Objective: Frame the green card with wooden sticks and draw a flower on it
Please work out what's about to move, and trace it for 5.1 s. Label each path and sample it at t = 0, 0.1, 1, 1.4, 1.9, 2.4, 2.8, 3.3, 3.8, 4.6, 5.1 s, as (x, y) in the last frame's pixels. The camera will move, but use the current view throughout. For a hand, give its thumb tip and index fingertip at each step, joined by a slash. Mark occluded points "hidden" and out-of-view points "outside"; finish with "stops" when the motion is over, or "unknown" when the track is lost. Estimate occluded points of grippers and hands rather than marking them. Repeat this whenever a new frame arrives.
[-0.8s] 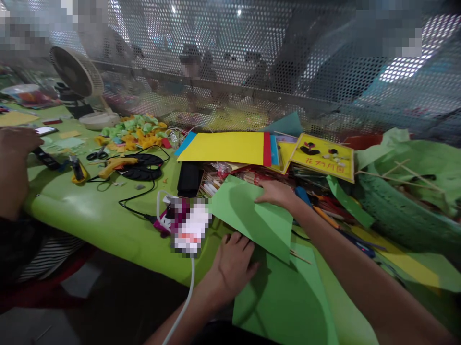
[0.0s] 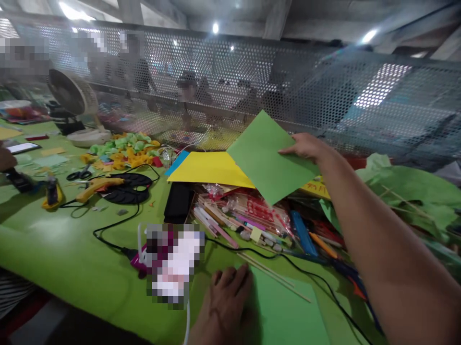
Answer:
thin wooden stick: (274, 278) (274, 278) (274, 278) (268, 274) (266, 271) (267, 271) (265, 269) (266, 270) (266, 270) (277, 273) (273, 271)
left hand: (251, 310)/(252, 273) (251, 314)/(252, 276) (254, 312)/(257, 289) (257, 323)/(260, 296) (263, 315)/(258, 276) (268, 320)/(258, 278) (266, 320)/(258, 278) (267, 318)/(258, 277) (267, 317)/(256, 275) (257, 305)/(256, 273) (260, 308)/(254, 273)

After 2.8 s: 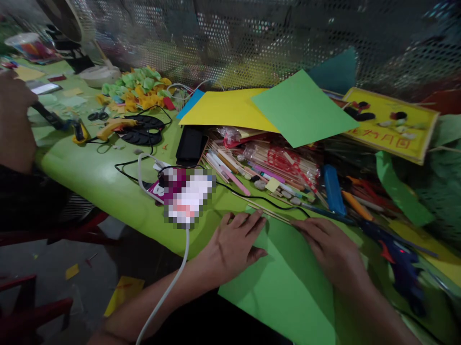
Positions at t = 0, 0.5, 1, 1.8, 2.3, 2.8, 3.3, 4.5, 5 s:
blue hot glue gun: (398, 258) (398, 258) (398, 258) (398, 258) (398, 258) (398, 258) (398, 258) outside (322, 239)
thin wooden stick: (274, 216) (274, 216) (274, 216) (286, 221) (280, 219) (281, 213) (273, 205) stops
left hand: (266, 253)/(265, 222) (267, 252)/(264, 221) (267, 252)/(263, 219) (259, 241)/(263, 218) (262, 244)/(261, 217) (261, 246)/(262, 220) (251, 255)/(265, 238) (255, 266)/(267, 246) (255, 268)/(259, 243)
right hand: (306, 232)/(291, 225) (308, 235)/(292, 227) (312, 235)/(294, 228) (354, 228)/(344, 223) (320, 236)/(315, 237) (318, 229)/(315, 231) (428, 269)/(427, 270) (435, 299)/(414, 278) (313, 250)/(313, 259)

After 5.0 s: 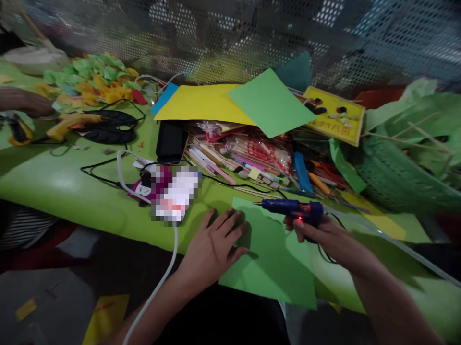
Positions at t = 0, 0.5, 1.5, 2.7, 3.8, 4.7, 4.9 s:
blue hot glue gun: (298, 211) (272, 202) (270, 201) (276, 201) (274, 202) (282, 205) (278, 203)
right hand: (292, 222)/(292, 231) (265, 209)/(278, 223) (264, 210)/(272, 220) (269, 211)/(272, 217) (267, 212)/(276, 224) (275, 214)/(294, 231) (271, 213)/(289, 229)

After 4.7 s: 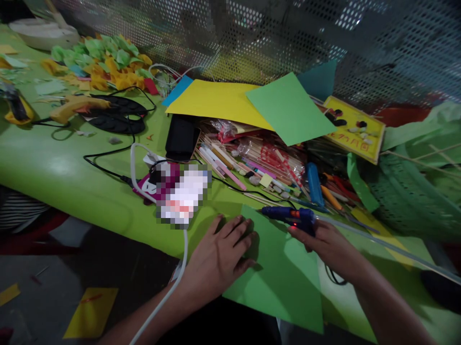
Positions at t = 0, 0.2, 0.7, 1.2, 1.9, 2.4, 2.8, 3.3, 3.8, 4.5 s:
blue hot glue gun: (296, 218) (292, 216) (294, 216) (297, 219) (306, 223) (302, 220) (307, 223) (313, 225) (310, 224) (305, 222)
right hand: (287, 227)/(305, 246) (285, 225)/(301, 245) (289, 226)/(300, 243) (291, 229)/(311, 250) (300, 231)/(317, 253) (294, 229)/(313, 251) (299, 232)/(316, 253) (303, 234)/(323, 255) (302, 231)/(299, 237) (297, 229)/(302, 242)

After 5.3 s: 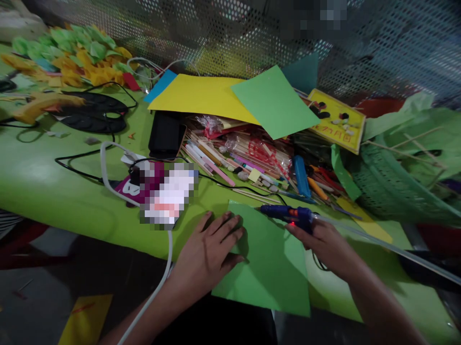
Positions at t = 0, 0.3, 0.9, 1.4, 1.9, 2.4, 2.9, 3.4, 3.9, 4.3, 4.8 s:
blue hot glue gun: (294, 216) (304, 218) (303, 219) (305, 220) (314, 222) (308, 222) (312, 222) (320, 225) (314, 225) (318, 228) (324, 228)
left hand: (240, 255)/(244, 233) (240, 253)/(245, 232) (239, 253)/(246, 231) (240, 253)/(245, 231) (240, 252)/(245, 232) (241, 253)/(246, 231) (241, 251)/(245, 231) (240, 254)/(245, 232) (239, 253)/(244, 232) (239, 252)/(244, 232) (233, 247)/(242, 230)
right hand: (287, 223)/(299, 240) (296, 227)/(312, 244) (296, 227)/(316, 247) (298, 228)/(314, 245) (307, 230)/(321, 248) (301, 228)/(313, 244) (304, 230)/(316, 246) (312, 232)/(324, 250) (307, 233)/(316, 245) (311, 236)/(328, 254) (315, 238)/(326, 254)

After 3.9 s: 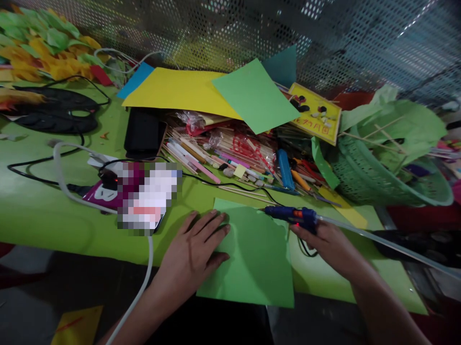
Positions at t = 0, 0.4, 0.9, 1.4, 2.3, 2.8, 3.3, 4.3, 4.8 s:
blue hot glue gun: (297, 217) (301, 219) (307, 218) (303, 219) (295, 217) (298, 216) (312, 220) (303, 218) (316, 222)
left hand: (226, 251)/(231, 230) (226, 250)/(231, 229) (221, 245)/(229, 228) (254, 275)/(256, 244) (251, 270)/(256, 244) (250, 269)/(256, 244) (251, 269)/(256, 244) (250, 268)/(255, 244) (247, 268)/(254, 243)
right hand: (290, 224)/(300, 235) (294, 227)/(311, 242) (298, 229)/(309, 243) (295, 227)/(295, 236) (289, 225)/(302, 240) (290, 225)/(305, 239) (304, 228)/(320, 246) (297, 227)/(313, 242) (308, 231)/(319, 246)

